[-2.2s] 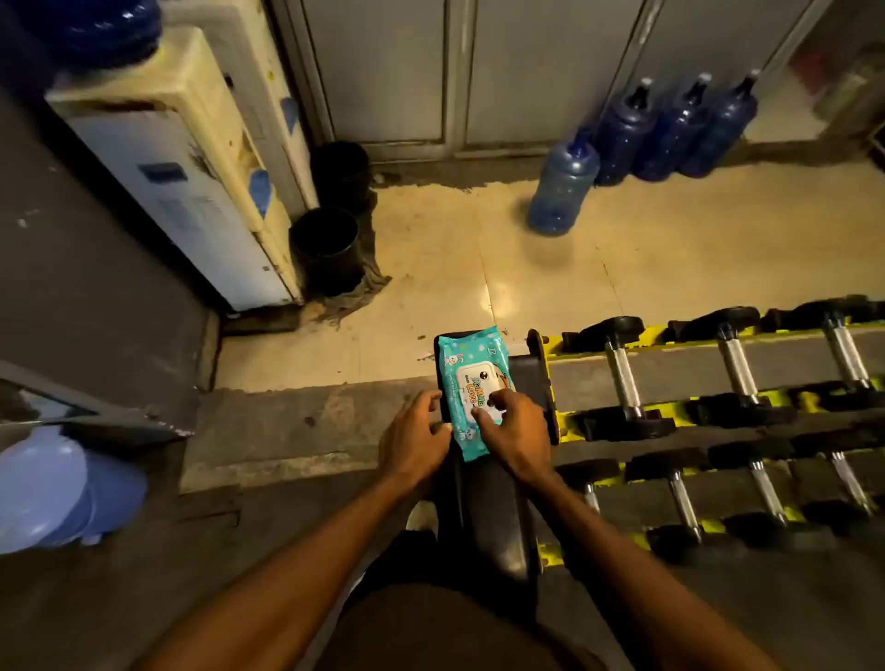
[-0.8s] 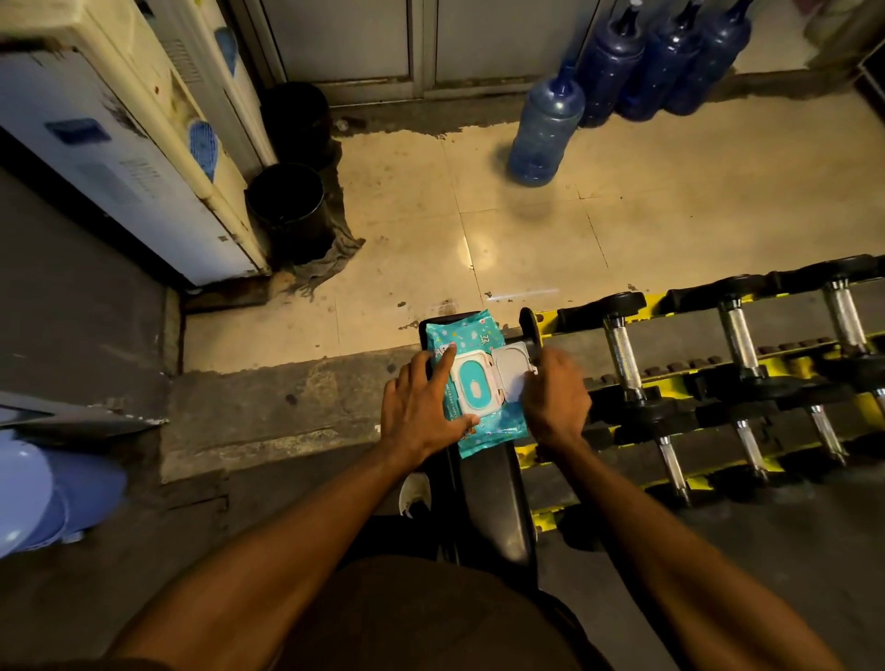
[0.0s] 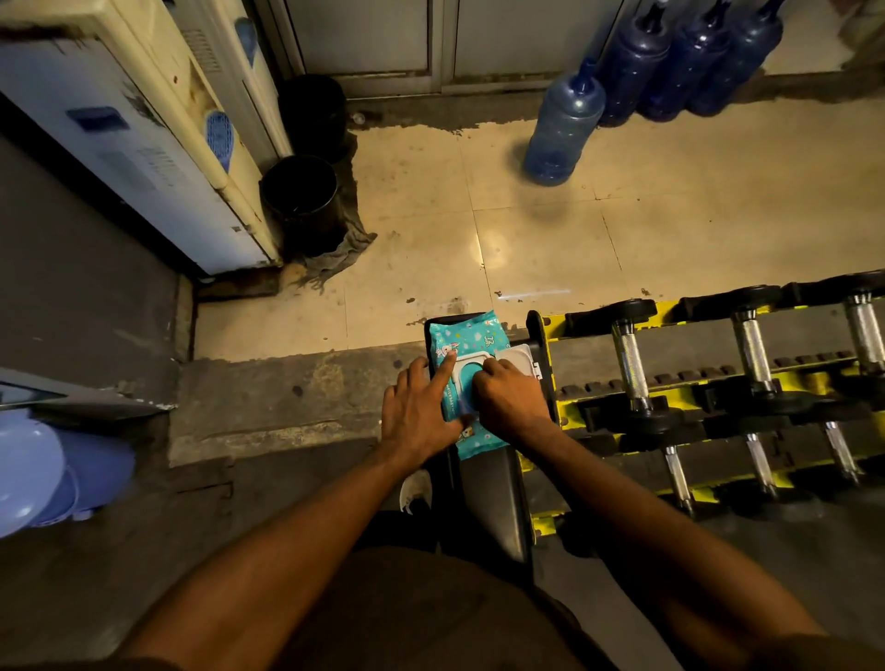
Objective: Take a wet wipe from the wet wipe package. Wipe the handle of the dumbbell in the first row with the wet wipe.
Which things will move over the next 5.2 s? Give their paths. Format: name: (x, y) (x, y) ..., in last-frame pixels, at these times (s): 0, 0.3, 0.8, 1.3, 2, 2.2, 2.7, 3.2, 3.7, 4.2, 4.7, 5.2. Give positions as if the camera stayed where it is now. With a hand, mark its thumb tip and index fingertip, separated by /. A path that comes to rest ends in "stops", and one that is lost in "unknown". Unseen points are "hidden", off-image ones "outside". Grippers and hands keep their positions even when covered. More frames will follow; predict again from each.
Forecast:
white wet wipe: hidden hidden hidden hidden (493, 387) (487, 393) (499, 392) (520, 385) (553, 434) (591, 563) (676, 662) (746, 557)
left hand: (475, 415)/(445, 349) (476, 418)/(453, 351) (476, 418)/(450, 350) (479, 419)/(451, 350) (481, 417)/(452, 349) (477, 414)/(453, 348) (485, 418)/(453, 350) (485, 415)/(456, 351) (540, 449)/(534, 414) (580, 564)/(572, 542) outside/(671, 637) (735, 561)/(733, 541)
right hand: (470, 402)/(476, 380) (483, 404)/(493, 394) (480, 401)/(484, 394) (485, 397)/(481, 387) (498, 399)/(502, 380) (478, 408)/(476, 379) (519, 391)/(519, 390) (547, 369)/(551, 366) (580, 410)/(580, 411) (606, 554)/(603, 560) (678, 656)/(659, 629) (743, 544)/(731, 542)

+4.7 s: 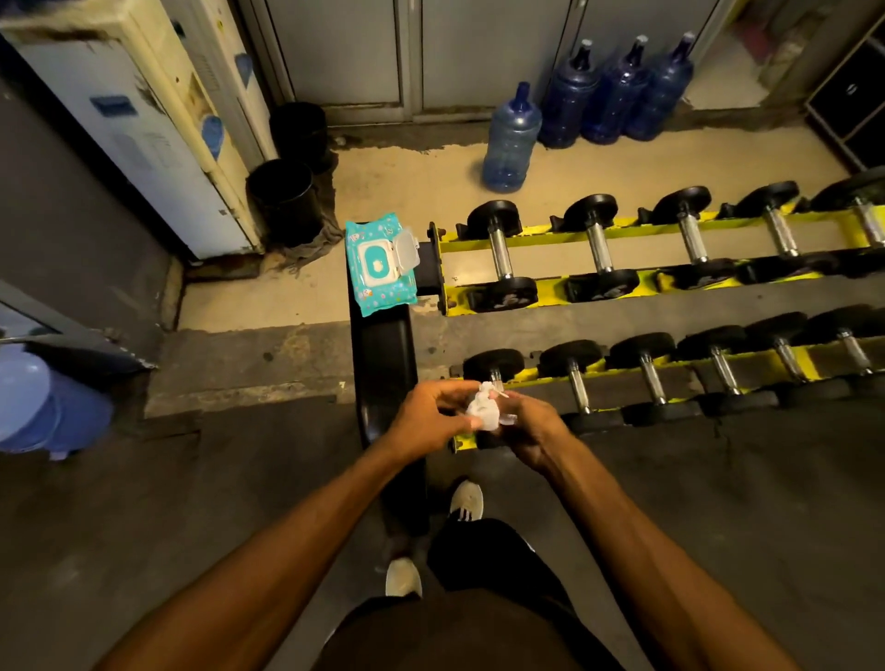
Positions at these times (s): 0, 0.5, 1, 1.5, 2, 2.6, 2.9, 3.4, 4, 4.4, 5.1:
white wet wipe: (484, 407) (549, 348) (532, 267) (505, 274) (514, 277) (506, 276) hidden hidden hidden (512, 273) (500, 265)
left hand: (478, 425)/(478, 385) (540, 351)/(540, 338) (504, 300)/(498, 273) (495, 295)/(498, 279) (501, 299)/(498, 276) (498, 296)/(495, 280) stops
right hand: (485, 403)/(483, 399) (544, 337)/(540, 341) (533, 265)/(530, 257) (513, 272)/(509, 270) (516, 281)/(509, 283) (513, 278)/(509, 275) (494, 269)/(488, 266) (499, 277)/(492, 275) (515, 281)/(507, 287) (518, 282)/(516, 277) (509, 269)/(503, 269)

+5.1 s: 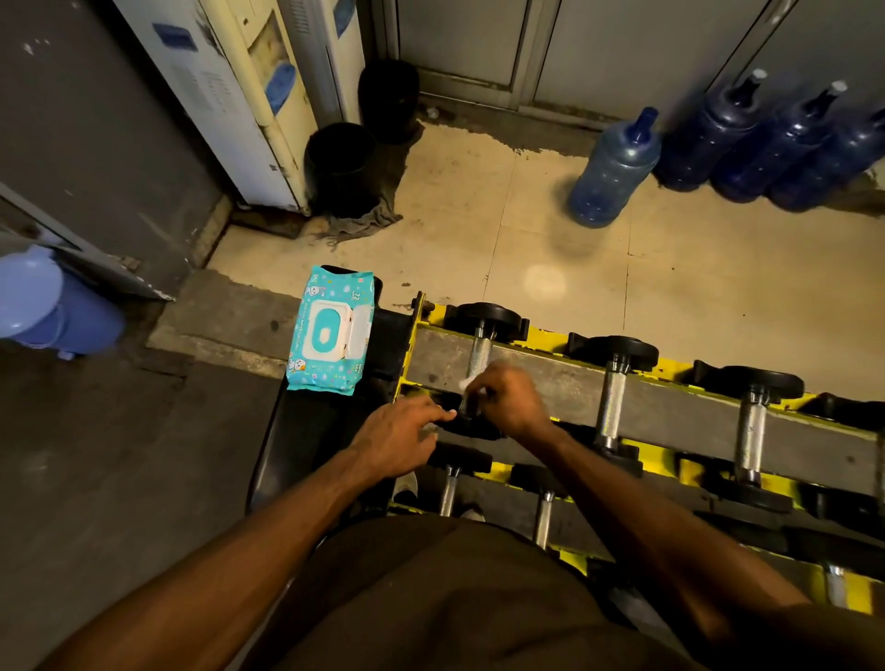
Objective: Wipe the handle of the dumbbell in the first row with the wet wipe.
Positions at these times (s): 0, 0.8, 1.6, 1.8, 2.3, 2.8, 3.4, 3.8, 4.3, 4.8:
white wet wipe: (467, 386) hidden (495, 359) (487, 391) (485, 349) (487, 346) (489, 342) (491, 362) (489, 377) (502, 357)
left hand: (436, 430)/(454, 403) (439, 448)/(459, 416) (441, 439)/(461, 406) (441, 435)/(461, 404) stops
right hand: (475, 396)/(469, 393) (460, 394)/(460, 385) (492, 369)/(493, 355) (489, 388)/(487, 387) (483, 362)/(488, 326) (468, 393)/(458, 363) (492, 352)/(494, 343) (493, 370)/(481, 357) (485, 384)/(489, 375) (504, 357)/(503, 353)

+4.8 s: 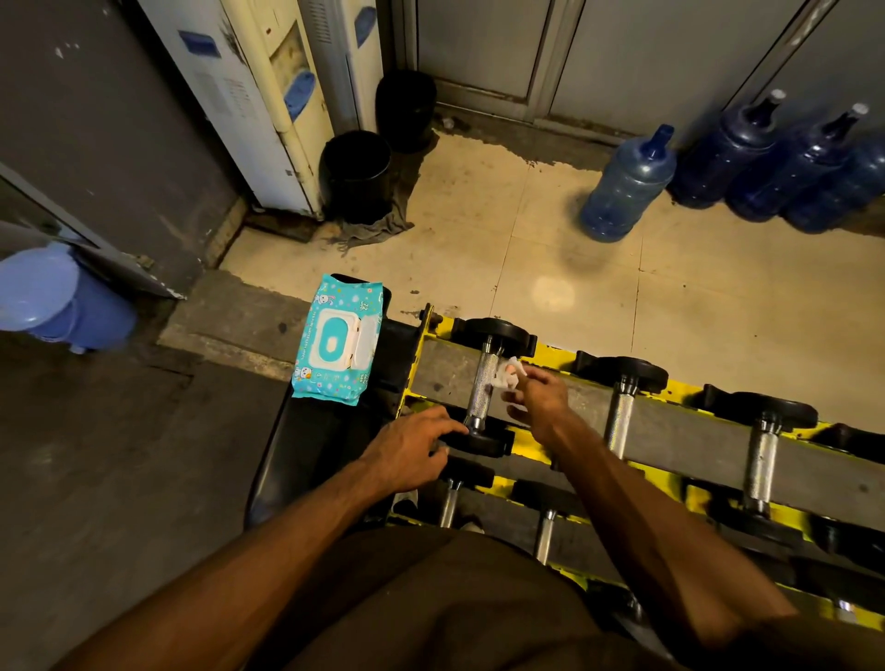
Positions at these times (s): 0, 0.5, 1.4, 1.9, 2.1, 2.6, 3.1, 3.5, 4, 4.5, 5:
white wet wipe: (509, 374) (495, 399) hidden hidden hidden (473, 420) (489, 416) (489, 389) (490, 354) stops
left hand: (448, 445)/(467, 423) (448, 443)/(468, 423) (447, 452)/(467, 422) (448, 454)/(467, 422) (450, 454)/(467, 423) (453, 466)/(469, 424) (453, 459)/(466, 422) stops
right hand: (510, 374)/(510, 370) (490, 404)/(491, 392) (485, 382)/(473, 379) (474, 377)/(466, 372) (468, 419)/(464, 414) (488, 430)/(479, 426) (496, 420)/(486, 419) (492, 380)/(482, 383) (497, 364)/(498, 348) (480, 376)/(477, 355) (503, 369)/(489, 353)

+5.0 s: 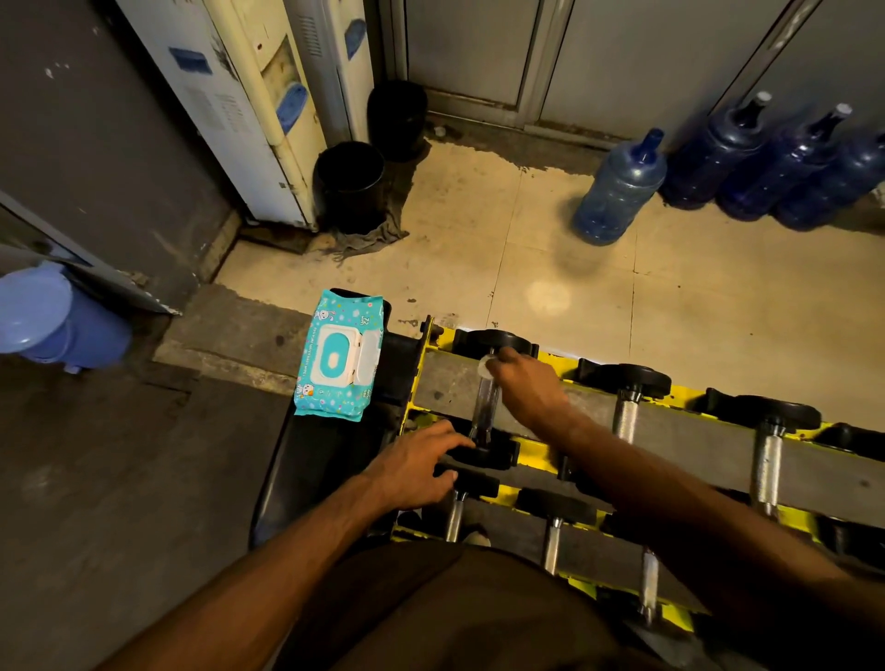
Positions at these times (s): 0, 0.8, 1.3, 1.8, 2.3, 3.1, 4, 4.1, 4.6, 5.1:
white wet wipe: (487, 365) (488, 397) (489, 417) (475, 421) (480, 386) hidden (498, 418) (495, 426) (493, 435) hidden
left hand: (459, 470)/(475, 436) (463, 482)/(476, 436) (459, 475)/(471, 436) (460, 481)/(472, 434) (453, 482)/(472, 435) (452, 484)/(474, 437) (451, 478)/(470, 433) (452, 481)/(471, 434) (454, 480)/(471, 432) (448, 492)/(467, 451)
right hand: (507, 380)/(493, 364) (497, 378)/(479, 385) (492, 422)/(499, 417) (474, 422)/(485, 427) (490, 398)/(475, 384) (477, 394)/(469, 386) (495, 434)/(493, 420) (498, 446)/(492, 434) (501, 440)/(492, 435) (467, 435)/(461, 430)

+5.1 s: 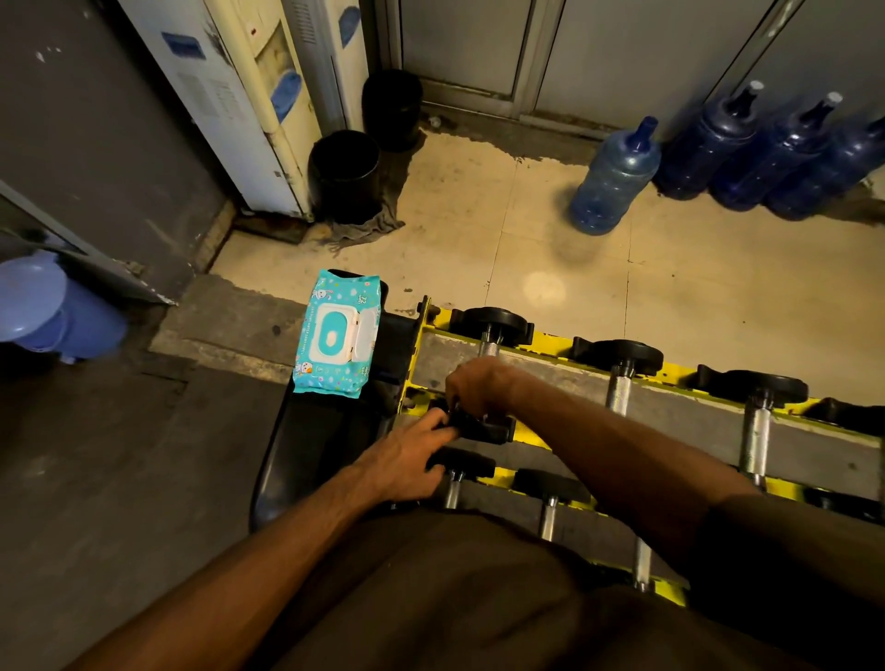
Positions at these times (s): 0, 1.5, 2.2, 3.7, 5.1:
white wet wipe: hidden (493, 405) (488, 401) (645, 439) (635, 409)
left hand: (446, 463)/(464, 424) (443, 457)/(463, 412) (451, 471)/(459, 420) (609, 490)/(609, 452) (596, 480)/(611, 442)
right hand: (464, 410)/(458, 406) (490, 413)/(488, 410) (482, 404)/(484, 404) (642, 443)/(650, 433) (629, 406)/(638, 405)

